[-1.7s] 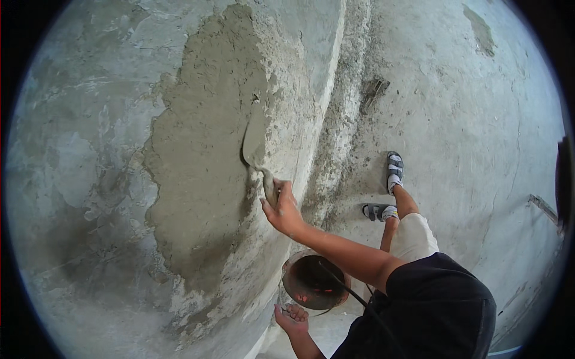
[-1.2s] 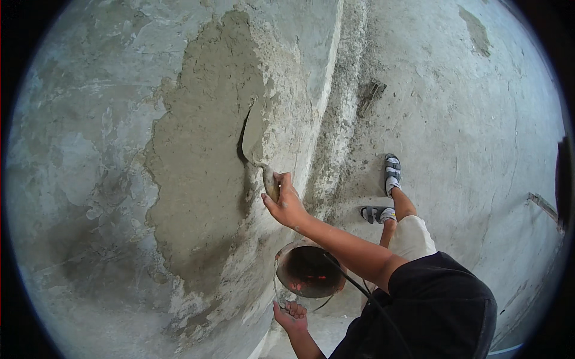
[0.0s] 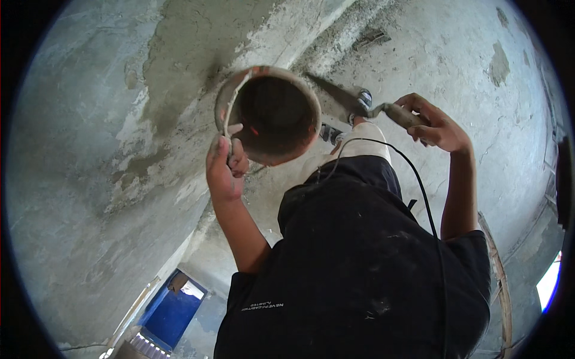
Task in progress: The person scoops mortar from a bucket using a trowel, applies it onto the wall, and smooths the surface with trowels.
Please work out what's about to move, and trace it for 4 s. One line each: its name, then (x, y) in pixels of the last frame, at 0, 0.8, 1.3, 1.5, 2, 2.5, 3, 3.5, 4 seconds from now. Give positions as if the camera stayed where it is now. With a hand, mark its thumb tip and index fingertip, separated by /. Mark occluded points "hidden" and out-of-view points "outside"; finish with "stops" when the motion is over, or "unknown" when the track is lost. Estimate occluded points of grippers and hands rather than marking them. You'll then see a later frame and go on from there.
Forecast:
orange mortar bucket: (269, 115) (307, 107) (251, 129) (247, 136) (263, 124) (301, 117) (266, 121) (248, 145) (264, 155)
pointed trowel: (364, 108) (295, 123) (327, 119) (341, 108) (281, 135) (299, 134) (306, 139) (324, 71) (289, 25)
left hand: (220, 138)/(237, 127) (252, 110)/(274, 98) (178, 142)/(212, 127) (182, 144)/(214, 129) (200, 143)/(220, 127) (252, 115)/(276, 107) (192, 139)/(235, 123) (190, 157)/(218, 142) (205, 173)/(223, 167)
right hand: (412, 133)/(399, 108) (313, 120)/(324, 124) (388, 123)/(367, 123) (405, 118)/(381, 117) (308, 124)/(321, 125) (316, 133)/(321, 133) (355, 120)/(344, 121) (380, 102)/(355, 94) (289, 59)/(293, 45)

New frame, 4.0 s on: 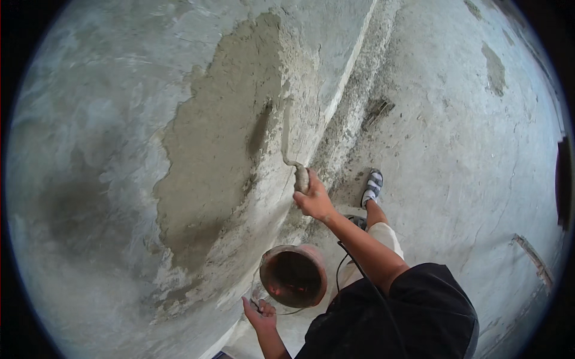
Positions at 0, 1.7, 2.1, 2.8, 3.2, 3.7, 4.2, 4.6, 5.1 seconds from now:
orange mortar bucket: (293, 276) (292, 258) (298, 241) (293, 246) (289, 246) (315, 217) (373, 174) (389, 191) (394, 216)
pointed trowel: (289, 153) (294, 172) (318, 190) (277, 143) (290, 182) (350, 214) (387, 162) (395, 177) (400, 199)
rectangular finishing trowel: (377, 112) (377, 112) (377, 112) (377, 112) (377, 112) (377, 112) (377, 112) (377, 112) (385, 127)
left hand: (240, 297)/(256, 290) (251, 273)/(267, 268) (266, 261)/(276, 256) (260, 261)/(271, 257) (259, 258)/(270, 253) (306, 230)/(316, 227) (370, 208)/(379, 206) (398, 226)/(403, 216) (405, 246)/(407, 236)
right hand: (296, 192)/(299, 173) (297, 208)/(306, 193) (325, 228)/(335, 209) (273, 186)/(288, 171) (298, 215)/(307, 202) (378, 232)/(380, 220) (397, 120)/(396, 119) (391, 110)/(382, 101) (399, 122)/(397, 119)

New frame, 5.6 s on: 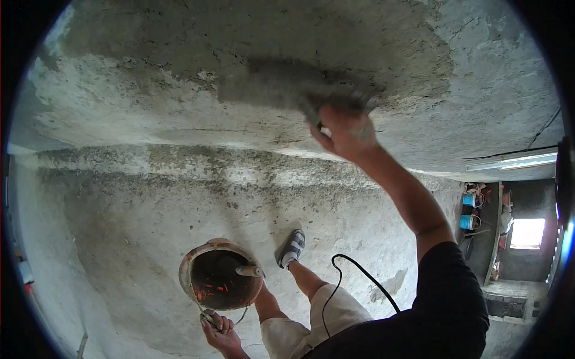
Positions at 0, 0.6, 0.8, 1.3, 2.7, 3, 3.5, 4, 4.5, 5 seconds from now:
orange mortar bucket: (221, 276) (203, 303) (205, 300) (215, 283) (226, 280) (224, 286) (220, 292) (233, 293) (234, 293) (243, 304)
pointed trowel: (244, 270) (221, 293) (224, 292) (238, 279) (249, 275) (247, 281) (243, 286) (256, 287) (261, 291) (281, 323)
rectangular finishing trowel: (295, 91) (287, 121) (329, 73) (331, 136) (298, 111) (315, 57) (281, 114) (286, 132) (298, 110) (332, 198)
left hand: (200, 319)/(211, 313) (186, 330)/(195, 325) (189, 326)/(199, 321) (194, 324)/(205, 321) (204, 314)/(214, 311) (205, 311)/(215, 307) (201, 326)/(211, 321) (208, 319)/(220, 315) (207, 312)/(220, 308) (242, 292)/(222, 264)
right hand: (312, 124)/(327, 121) (294, 140)/(300, 136) (332, 112)/(344, 103) (334, 155)/(341, 145) (303, 130)/(311, 123) (329, 94)/(346, 90) (293, 139)/(302, 130) (286, 144)/(284, 132) (297, 133)/(298, 115) (348, 295)/(347, 298)

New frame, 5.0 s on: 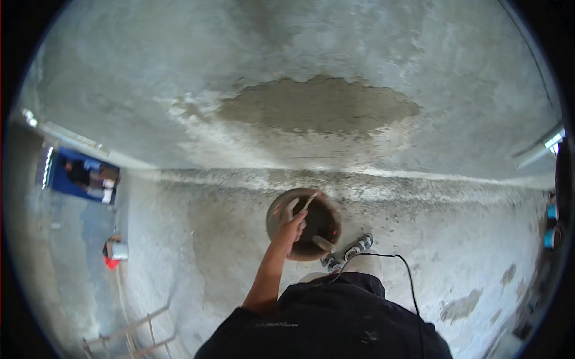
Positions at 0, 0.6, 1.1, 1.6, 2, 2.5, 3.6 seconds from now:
orange mortar bucket: (305, 224) (344, 198) (363, 198) (373, 191) (394, 196) (403, 207) (388, 214)
pointed trowel: (321, 242) (359, 214) (369, 218) (377, 213) (397, 218) (402, 231) (389, 239)
rectangular finishing trowel: (388, 202) (408, 269) (379, 295) (360, 303) (377, 300) hidden hidden
left hand: (304, 212)/(300, 207) (335, 177)/(335, 183) (351, 174)/(347, 184) (382, 177)/(374, 184) (396, 175)/(388, 184) (414, 195)/(403, 203) (398, 202)/(389, 211)
right hand: (404, 290)/(405, 295) (404, 275)/(406, 280) (378, 291)/(374, 296) (358, 304)/(353, 308) (378, 295)/(374, 299) (370, 306)/(364, 308) (374, 304)/(367, 304)

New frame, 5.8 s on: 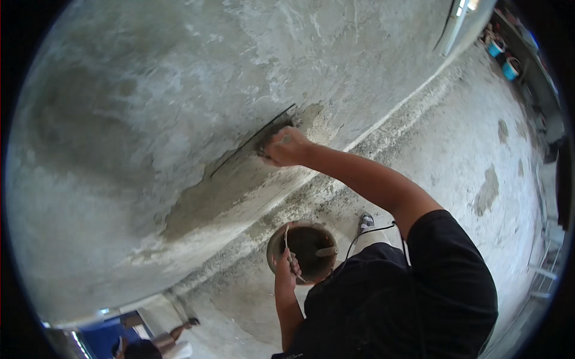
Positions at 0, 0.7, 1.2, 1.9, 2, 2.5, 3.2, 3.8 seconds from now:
orange mortar bucket: (302, 253) (287, 247) (272, 257) (257, 269) (257, 269) (255, 270) (249, 274) (250, 266)
pointed trowel: (323, 252) (307, 251) (290, 264) (273, 272) (273, 271) (271, 273) (266, 274) (268, 267)
rectangular finishing trowel: (256, 144) (300, 168) (237, 179) (202, 196) (210, 202) (247, 220) (259, 233) (309, 235)
left hand: (287, 246)/(293, 254) (273, 257)/(276, 265) (267, 262)/(270, 270) (252, 273)/(256, 280) (251, 273)/(255, 280) (250, 279)/(255, 286) (241, 274)/(245, 281) (241, 265)/(246, 272)
right hand: (278, 140)/(281, 141) (306, 178)/(309, 178) (245, 189)/(257, 185) (225, 212)/(229, 206) (232, 207)/(231, 203) (262, 226)/(260, 224) (269, 240)/(281, 237) (313, 240)/(327, 239)

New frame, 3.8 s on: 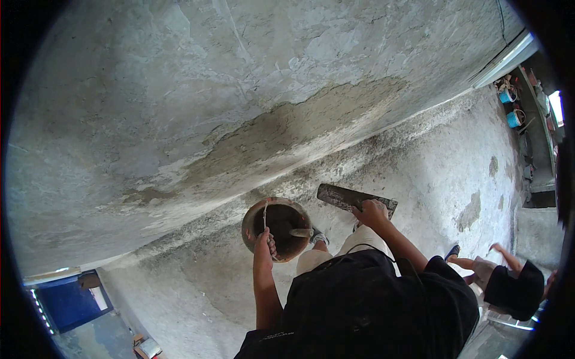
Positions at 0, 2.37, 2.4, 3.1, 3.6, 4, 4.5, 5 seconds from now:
orange mortar bucket: (277, 230) (344, 232) (343, 231) (334, 228) (330, 237) (340, 255) (343, 246) (354, 238)
pointed trowel: (298, 232) (358, 225) (357, 225) (350, 225) (355, 222) (357, 245) (361, 248) (366, 251)
rectangular finishing trowel: (357, 201) (396, 201) (393, 200) (359, 183) stops
left hand: (266, 227)/(270, 237) (345, 246)/(348, 253) (345, 247)/(347, 253) (347, 237)/(346, 233) (349, 239)/(345, 233) (359, 245)/(358, 238) (362, 246)/(361, 239) (378, 231)/(380, 226)
right hand: (353, 209)/(364, 211) (401, 204)/(404, 201) (397, 204)/(401, 200) (360, 231)/(354, 226) (358, 223)/(352, 218) (366, 244)/(362, 240) (368, 241)/(366, 237) (375, 247)/(373, 241)

